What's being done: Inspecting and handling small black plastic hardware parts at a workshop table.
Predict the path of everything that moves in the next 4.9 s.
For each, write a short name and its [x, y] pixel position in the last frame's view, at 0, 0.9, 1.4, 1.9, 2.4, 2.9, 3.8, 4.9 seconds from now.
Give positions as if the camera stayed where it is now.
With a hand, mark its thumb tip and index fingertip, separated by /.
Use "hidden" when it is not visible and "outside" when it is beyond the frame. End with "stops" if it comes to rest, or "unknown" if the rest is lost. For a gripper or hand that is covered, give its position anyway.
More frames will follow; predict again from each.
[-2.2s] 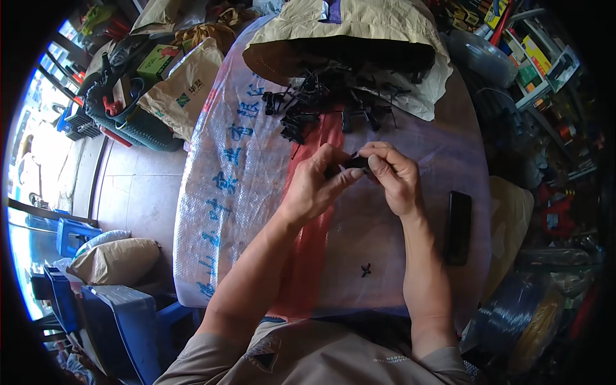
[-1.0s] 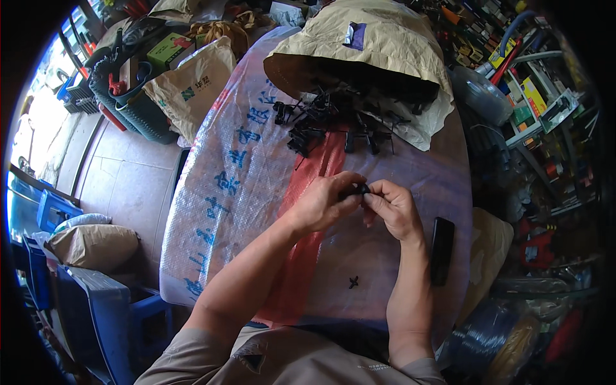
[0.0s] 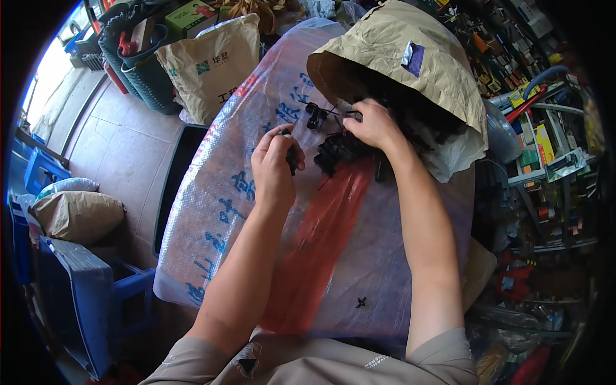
small black plastic part: [290, 149] [327, 154] [315, 145] [282, 133] [318, 144] [327, 176] hidden hidden
bunch of black plastic parts: [348, 142] [366, 202] [357, 212] [357, 212] [359, 226] [372, 233] stops
small black plastic part: hidden hidden hidden hidden hidden [364, 197] [394, 225] [399, 234]
black plastic part with cross stem: hidden [373, 252] [367, 281] stops
left hand: [289, 137]/[295, 126] [341, 157]/[335, 149] [327, 148]/[323, 144] [297, 131]/[293, 126] [329, 138]/[330, 131] [330, 159]/[339, 154] [393, 234]/[390, 224] [392, 240]/[393, 230]
right hand: [349, 121]/[358, 110] [381, 175]/[383, 165] [381, 143]/[385, 145] [321, 122]/[319, 94] [363, 187]/[355, 179] [368, 218]/[372, 201] [407, 222]/[399, 217] [399, 241]/[395, 238]

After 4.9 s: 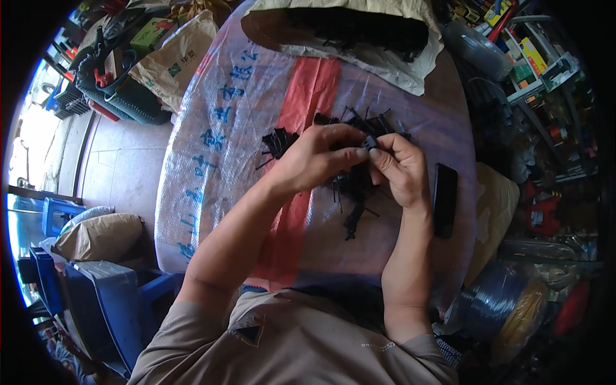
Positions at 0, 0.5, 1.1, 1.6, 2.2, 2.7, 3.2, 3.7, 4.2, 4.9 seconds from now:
small black plastic part: [369, 143] [316, 129] [153, 112] hidden hidden hidden hidden hidden hidden hidden
small black plastic part: hidden [362, 176] [394, 154] [348, 174] [351, 201] [365, 201] [343, 256] [304, 211] [332, 210] hidden
black plastic part with cross stem: [353, 219] [353, 219] [353, 219] [353, 219] [353, 219] [353, 219] [353, 219] [355, 222] [381, 215] [362, 212]
left hand: [360, 149]/[362, 142] [321, 108]/[341, 103] [132, 87]/[155, 85] [340, 198]/[335, 166] [355, 209]/[354, 198] [354, 204]/[356, 202] [341, 267]/[351, 243] [306, 210]/[313, 200] [359, 220]/[362, 196] [354, 212]/[356, 204]
right hand: [371, 151]/[368, 151] [363, 179]/[361, 165] [399, 161]/[396, 147] [363, 148]/[361, 157] [366, 199]/[363, 193] [369, 210]/[368, 201] [354, 262]/[354, 260] [349, 224]/[352, 206] [403, 205]/[391, 207] [373, 212]/[369, 198]

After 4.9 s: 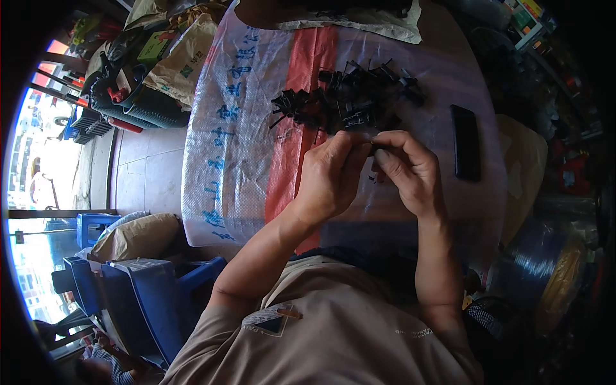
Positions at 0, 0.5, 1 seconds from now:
black plastic part with cross stem: [372, 150] [377, 158] [387, 170]
left hand: [365, 152]/[365, 143] [376, 167]/[372, 161] [376, 176]/[381, 170]
right hand: [383, 148]/[378, 137] [390, 162]/[383, 154] [386, 178]/[388, 168]

